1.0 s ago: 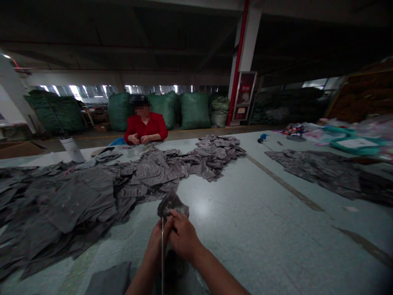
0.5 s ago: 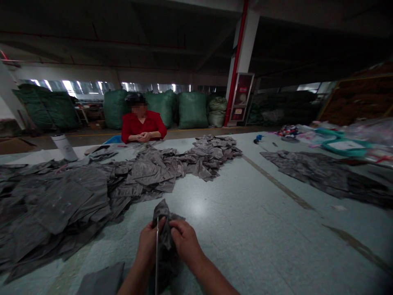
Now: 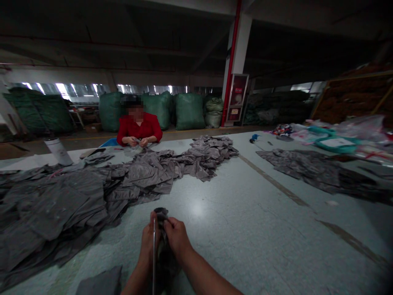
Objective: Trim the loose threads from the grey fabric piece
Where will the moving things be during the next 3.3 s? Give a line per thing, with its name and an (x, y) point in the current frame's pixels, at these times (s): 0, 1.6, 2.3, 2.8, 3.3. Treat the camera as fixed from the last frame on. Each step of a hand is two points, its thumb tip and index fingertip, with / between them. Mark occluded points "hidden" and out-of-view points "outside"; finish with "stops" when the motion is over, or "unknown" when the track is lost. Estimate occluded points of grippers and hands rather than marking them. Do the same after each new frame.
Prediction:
grey fabric piece: (161, 225) (145, 219) (154, 225) (151, 226) (157, 234)
left hand: (159, 212)/(165, 226) (151, 232)/(146, 225) (151, 240)/(147, 242) (138, 234)/(134, 217) (155, 232)/(155, 230)
right hand: (164, 220)/(159, 224) (155, 229)/(147, 223) (155, 266)/(147, 249) (157, 266)/(147, 255) (153, 283)/(147, 270)

